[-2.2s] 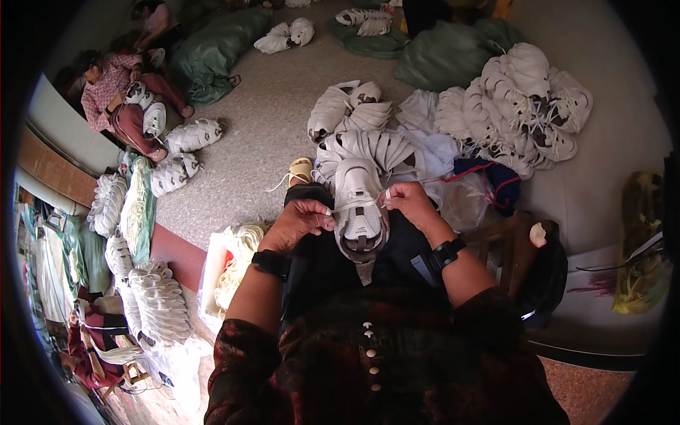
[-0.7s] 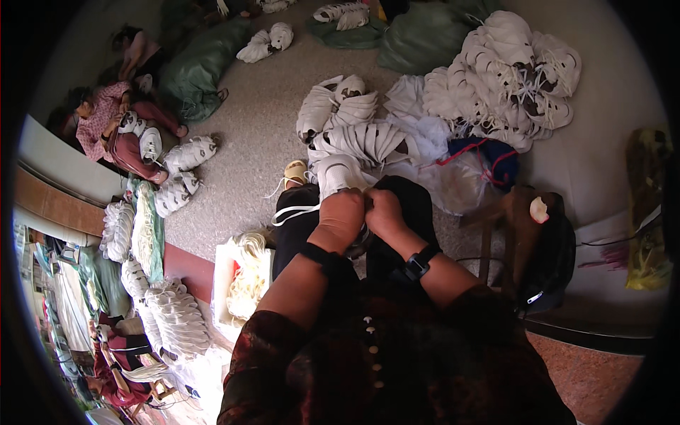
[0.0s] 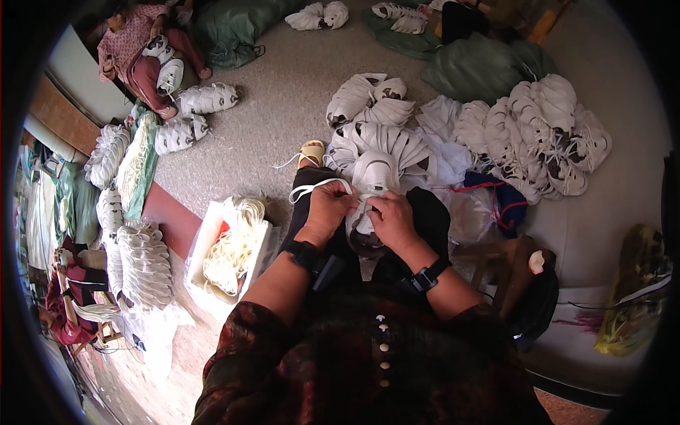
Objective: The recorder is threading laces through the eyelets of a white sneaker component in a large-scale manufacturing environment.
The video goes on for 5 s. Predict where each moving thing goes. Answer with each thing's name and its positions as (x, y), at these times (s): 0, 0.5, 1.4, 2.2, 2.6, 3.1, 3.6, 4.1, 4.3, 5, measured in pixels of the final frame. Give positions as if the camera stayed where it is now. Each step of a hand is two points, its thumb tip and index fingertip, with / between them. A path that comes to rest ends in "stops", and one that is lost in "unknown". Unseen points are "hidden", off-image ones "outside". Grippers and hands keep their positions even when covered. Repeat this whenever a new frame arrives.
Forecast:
white shoelace: (354, 194) (358, 194) (360, 197) (371, 200) (376, 196) stops
left hand: (356, 197)/(356, 194) (359, 196)/(354, 197) (353, 206)/(356, 200) (361, 213)/(362, 209) (361, 214)/(358, 212) (362, 203)/(355, 206) (361, 205)/(352, 207) (366, 209)/(367, 207) (368, 211)/(370, 208) (367, 210)/(370, 199)
right hand: (371, 213)/(371, 206) (377, 211)/(369, 200) (370, 213)/(371, 213) (383, 209)/(381, 209) (396, 197)/(393, 205) (390, 202)/(387, 208) (389, 201)/(386, 208) (381, 198)/(377, 204) (383, 199)/(379, 204) (401, 198)/(399, 203)

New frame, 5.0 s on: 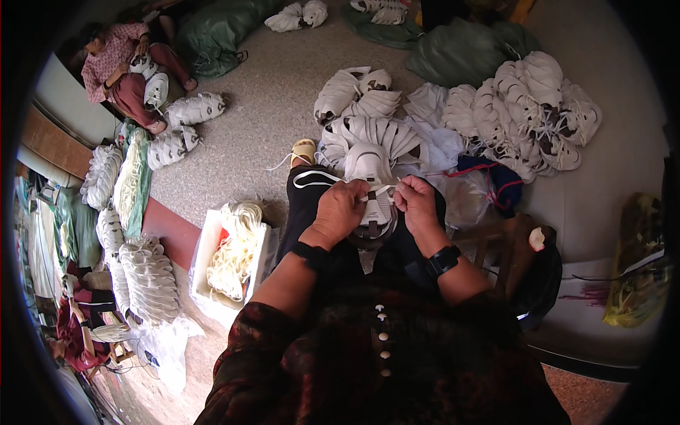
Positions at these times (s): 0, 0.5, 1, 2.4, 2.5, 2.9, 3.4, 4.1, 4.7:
left hand: (361, 202)/(363, 191) (367, 211)/(367, 206) (365, 209)/(364, 205) (354, 200)/(358, 193) (354, 200)/(358, 193) (355, 199)/(357, 195) (355, 200)/(352, 194) (235, 219)/(234, 214) (343, 178)/(346, 182)
right hand: (394, 187)/(392, 192) (385, 194)/(384, 198) (380, 194)/(379, 195) (376, 200)/(377, 197) (376, 200)/(377, 196) (376, 197)/(378, 194) (384, 187)/(387, 190) (471, 187)/(477, 185) (389, 183)/(388, 184)

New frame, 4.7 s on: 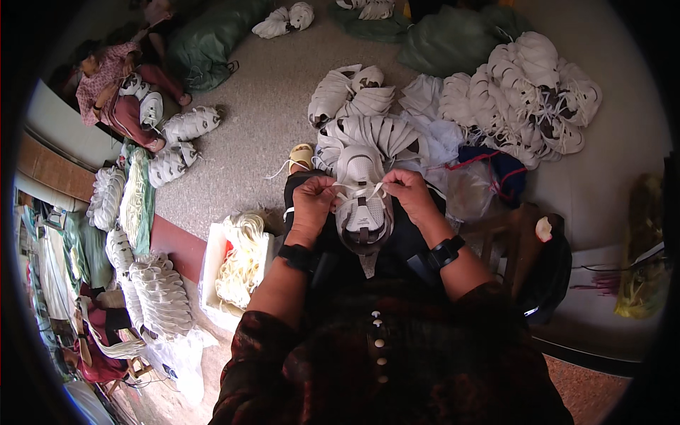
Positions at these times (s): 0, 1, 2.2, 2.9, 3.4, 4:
left hand: (336, 184)/(338, 189) (347, 199)/(334, 192) (336, 216)/(330, 213) (349, 218)/(343, 197) stops
right hand: (382, 185)/(382, 186) (380, 200)/(378, 182) (400, 204)/(404, 204) (382, 200)/(382, 195) (378, 192)/(380, 196) (381, 198)/(381, 198)

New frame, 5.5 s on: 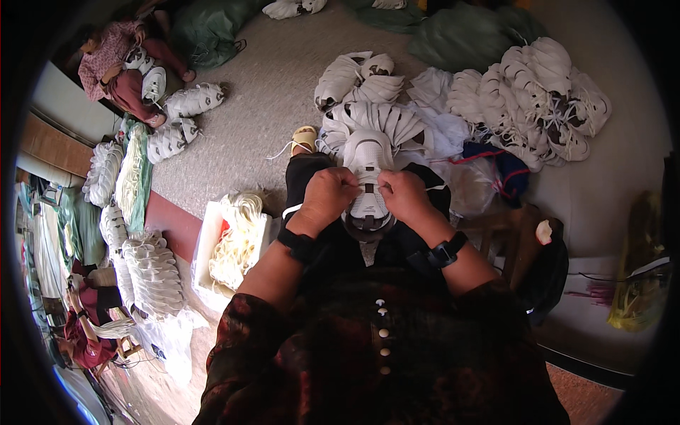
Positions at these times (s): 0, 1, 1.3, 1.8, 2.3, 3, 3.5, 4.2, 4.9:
left hand: (358, 190)/(354, 188) (356, 201)/(353, 181) (352, 191)/(352, 180) (359, 187)/(362, 180) (357, 190)/(355, 191) (250, 204)/(252, 204) (198, 229)/(194, 232) (357, 187)/(350, 193) (380, 199)/(380, 195)
right hand: (380, 187)/(383, 184) (385, 193)/(389, 186) (391, 187)/(392, 180) (385, 188)/(392, 182) (393, 195)/(383, 189) (473, 171)/(474, 169) (548, 153)/(549, 153) (391, 182)/(397, 184) (389, 193)/(389, 187)

